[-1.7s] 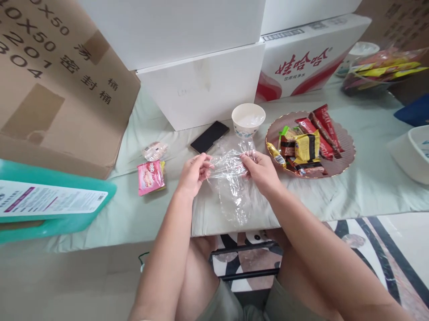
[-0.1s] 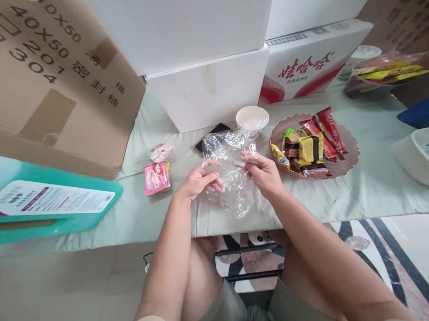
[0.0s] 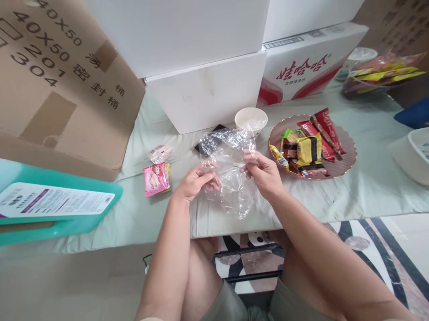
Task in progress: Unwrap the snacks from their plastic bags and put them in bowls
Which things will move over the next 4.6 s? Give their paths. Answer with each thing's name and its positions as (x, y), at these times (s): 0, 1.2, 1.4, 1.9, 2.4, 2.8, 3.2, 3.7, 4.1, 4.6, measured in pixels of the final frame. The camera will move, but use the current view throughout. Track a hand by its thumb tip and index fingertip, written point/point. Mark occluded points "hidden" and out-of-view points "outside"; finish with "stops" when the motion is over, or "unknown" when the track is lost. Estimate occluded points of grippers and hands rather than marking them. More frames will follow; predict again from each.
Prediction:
clear plastic wrap: (229, 169) (227, 168) (227, 166) (233, 173) (230, 162) (245, 162) (246, 107) hidden hidden hidden
left hand: (219, 174)/(218, 169) (220, 171)/(220, 167) (217, 166)/(218, 161) (217, 168)/(217, 164) (212, 159)/(208, 154) (246, 163)/(242, 156) (242, 116)/(246, 112) (264, 126)/(260, 130) (171, 149)/(168, 145) (164, 179)/(153, 165)
right hand: (244, 163)/(241, 164) (235, 165)/(233, 165) (234, 168)/(230, 166) (252, 164)/(248, 166) (242, 164)/(246, 161) (248, 163)/(249, 165) (250, 165)/(247, 166) (249, 158)/(245, 159) (243, 168)/(240, 169) (232, 179)/(235, 178)

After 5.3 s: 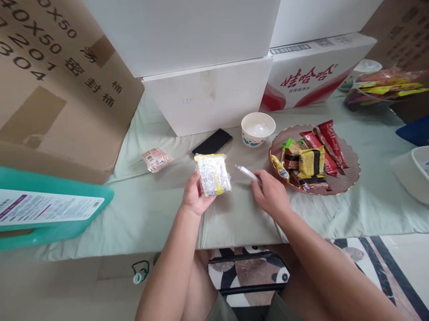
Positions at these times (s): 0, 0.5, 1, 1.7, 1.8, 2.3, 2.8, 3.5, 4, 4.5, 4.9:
pink and yellow snack packets: (213, 175) (227, 168) (202, 165) (227, 191) (227, 192) (230, 200) (226, 201) (227, 199) (230, 197) (220, 198) (225, 198)
clear plastic wrap: (213, 175) (227, 168) (203, 164) (227, 191) (227, 192) (221, 198) (226, 199) (202, 197) (224, 192) (203, 203) (210, 205)
small white utility knife: (249, 174) (240, 178) (228, 189) (264, 192) stops
left hand: (204, 168)/(216, 161) (228, 171)/(222, 158) (198, 166)/(194, 151) (221, 194)/(218, 180) (219, 193)/(220, 183) (185, 192)/(184, 194) (196, 194)/(198, 190) (177, 177)/(180, 180) (218, 200)/(221, 195) (208, 227)/(195, 243) (204, 197)/(208, 187)
right hand: (253, 180)/(251, 180) (238, 179)/(236, 187) (231, 193)/(234, 203) (242, 196)/(237, 181) (238, 198)/(231, 181) (264, 198)/(258, 201) (257, 201)/(251, 195) (241, 210)/(236, 209) (251, 196)/(243, 187) (228, 207)/(216, 187) (230, 210)/(223, 185)

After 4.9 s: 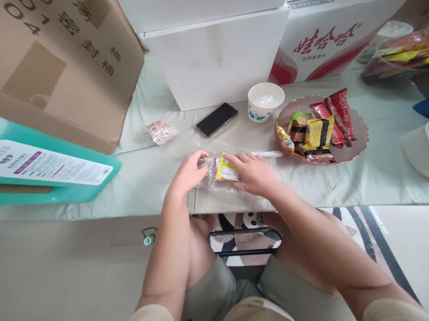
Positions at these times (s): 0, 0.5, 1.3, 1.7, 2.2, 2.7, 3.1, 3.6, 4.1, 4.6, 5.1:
pink and yellow snack packets: (227, 169) (306, 137) (308, 134) stops
clear plastic wrap: (212, 175) (237, 179) (240, 179) (230, 178) (233, 187) (224, 180) (223, 182) (224, 174) (232, 177) (239, 179) (239, 178)
left hand: (206, 167)/(210, 158) (212, 165)/(214, 162) (218, 164)/(219, 160) (220, 198)/(220, 183) (215, 194)/(210, 190) (195, 202)/(203, 182) (191, 177)/(189, 180) (185, 162)/(181, 166) (189, 162)/(183, 163) (200, 160)/(196, 162) (203, 162)/(201, 157)
right hand: (232, 179)/(225, 156) (295, 163)/(317, 117) (309, 146)/(309, 134) (253, 178)/(246, 169) (269, 169)/(259, 162) (252, 186)/(243, 183) (272, 210)/(248, 197) (254, 218)/(240, 206) (278, 170)/(273, 180) (283, 174)/(283, 166) (269, 191)/(262, 175)

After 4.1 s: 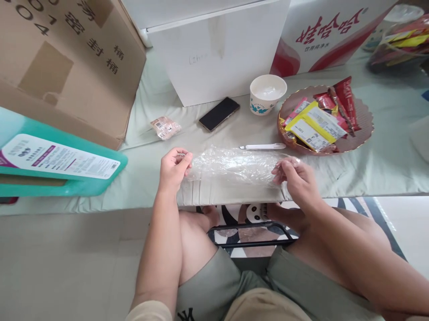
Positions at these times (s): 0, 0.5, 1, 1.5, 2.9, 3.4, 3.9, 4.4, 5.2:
clear plastic wrap: (235, 168) (242, 170) (241, 169) (244, 174) (256, 138) (237, 158) (232, 158) (239, 149) (250, 159)
left hand: (192, 155)/(187, 156) (203, 153)/(199, 156) (206, 155)/(204, 149) (224, 165)/(229, 158) (231, 152)/(230, 148) (234, 157)/(229, 155) (225, 149)/(220, 149) (235, 148)/(232, 146) (226, 139)/(229, 147)
right hand: (280, 159)/(275, 170) (285, 164)/(285, 157) (271, 180)/(264, 165) (252, 197)/(251, 183) (256, 144)/(270, 144) (251, 146)/(254, 149) (261, 145)/(260, 141) (255, 145)/(247, 146) (266, 144)/(264, 146)

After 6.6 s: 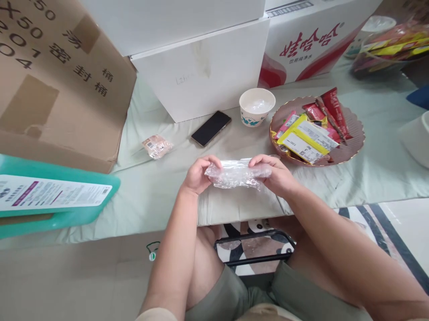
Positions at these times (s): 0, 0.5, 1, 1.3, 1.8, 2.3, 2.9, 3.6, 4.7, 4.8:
clear plastic wrap: (236, 174) (244, 161) (241, 168) (245, 157) (259, 106) hidden hidden hidden hidden hidden
small pale snack in clear wrap: (157, 146) (157, 146) (157, 146) (157, 146) (157, 146) (157, 146) (161, 145) (217, 162) (226, 160) (226, 159)
left hand: (214, 161)/(218, 167) (220, 160)/(217, 152) (241, 171)/(241, 167) (238, 153)/(231, 153) (256, 111)/(258, 109) (260, 108)/(261, 103) (175, 156)/(167, 141) (202, 154)/(213, 153) (226, 161)/(221, 151) (226, 160)/(220, 150)
right hand: (253, 166)/(249, 167) (252, 169)/(256, 169) (252, 175)/(253, 159) (259, 167)/(258, 165) (248, 171)/(245, 171) (245, 173)/(241, 173) (236, 178)/(234, 181) (254, 167)/(250, 164) (241, 161)/(239, 161) (239, 162)/(237, 168)

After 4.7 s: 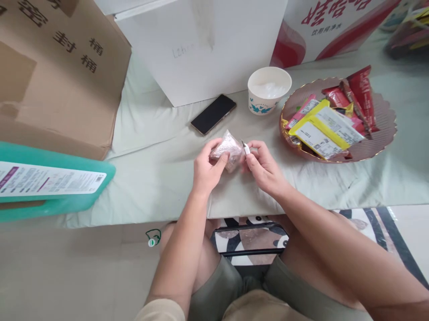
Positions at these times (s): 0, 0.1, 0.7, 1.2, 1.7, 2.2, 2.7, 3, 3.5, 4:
small white utility knife: (247, 150) (245, 151) (235, 158) (252, 148) (249, 153) stops
small pale snack in clear wrap: (228, 151) (228, 149) (226, 147) (205, 144) (227, 160) (233, 159) (226, 161) (226, 161) (224, 160) (226, 165)
left hand: (227, 152)/(222, 140) (227, 151)/(221, 140) (223, 149)/(214, 139) (197, 141)/(189, 142) (218, 156)/(217, 152) (229, 163)/(228, 155) (178, 155)/(178, 147) (209, 161)/(212, 161) (203, 175)/(205, 179) (213, 180)/(210, 156)
right hand: (245, 153)/(242, 153) (243, 154)/(240, 161) (235, 163)/(239, 178) (254, 157)/(246, 148) (236, 169)/(230, 157) (262, 162)/(251, 144) (265, 164)/(255, 144) (250, 162)/(241, 150) (245, 172)/(237, 171) (252, 172)/(247, 158)

